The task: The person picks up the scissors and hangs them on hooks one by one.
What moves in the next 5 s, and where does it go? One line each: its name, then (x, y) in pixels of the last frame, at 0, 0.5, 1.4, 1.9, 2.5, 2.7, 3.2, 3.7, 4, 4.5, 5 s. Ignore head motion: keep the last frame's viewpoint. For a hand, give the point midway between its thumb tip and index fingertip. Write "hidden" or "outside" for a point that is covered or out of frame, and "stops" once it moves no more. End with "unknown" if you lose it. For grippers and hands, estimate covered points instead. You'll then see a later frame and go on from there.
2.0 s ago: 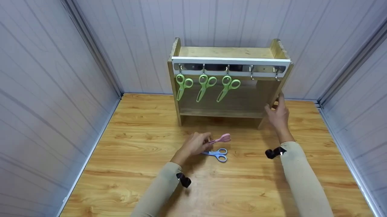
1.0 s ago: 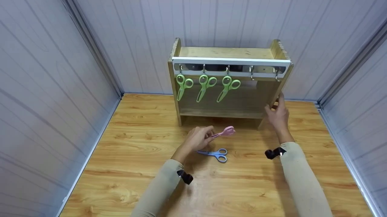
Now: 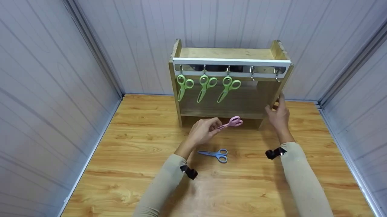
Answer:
pink scissors: (229, 124) (232, 120) (237, 112) (238, 106) (240, 100) (242, 97) (244, 94) (247, 91) stops
left hand: (219, 127) (222, 124) (226, 117) (226, 112) (229, 106) (231, 104) (233, 101) (236, 98) stops

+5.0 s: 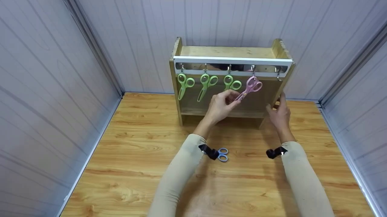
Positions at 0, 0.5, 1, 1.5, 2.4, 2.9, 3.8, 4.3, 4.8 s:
left hand: (238, 98) (238, 98) (239, 99) (238, 99) (231, 106) (227, 111) (219, 117) (216, 122) (212, 127)

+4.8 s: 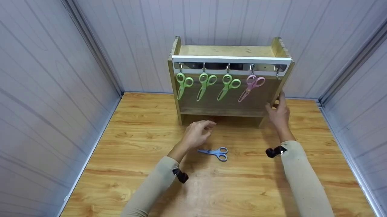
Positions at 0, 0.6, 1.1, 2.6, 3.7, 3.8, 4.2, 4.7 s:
left hand: (211, 127) (210, 134) (209, 142) (204, 149) (203, 150) stops

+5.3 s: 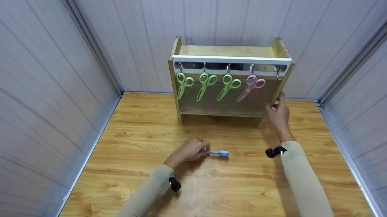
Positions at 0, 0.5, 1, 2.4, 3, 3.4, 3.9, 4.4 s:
blue scissors: (216, 153) (219, 148) (222, 144) (234, 132) (240, 125) (243, 119) (248, 114) (253, 108)
left hand: (206, 151) (208, 148) (210, 145) (221, 133) (226, 127) (230, 122) (235, 118) (239, 113)

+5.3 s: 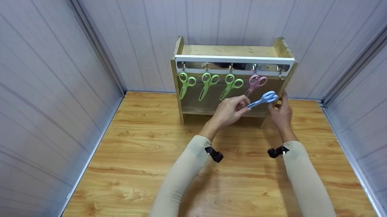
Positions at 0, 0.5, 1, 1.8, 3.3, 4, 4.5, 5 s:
blue scissors: (262, 101) (267, 97) (272, 94) (274, 90) stops
left hand: (247, 106) (252, 104) (258, 101) (260, 99) (256, 102) (255, 102) (256, 103) (253, 104)

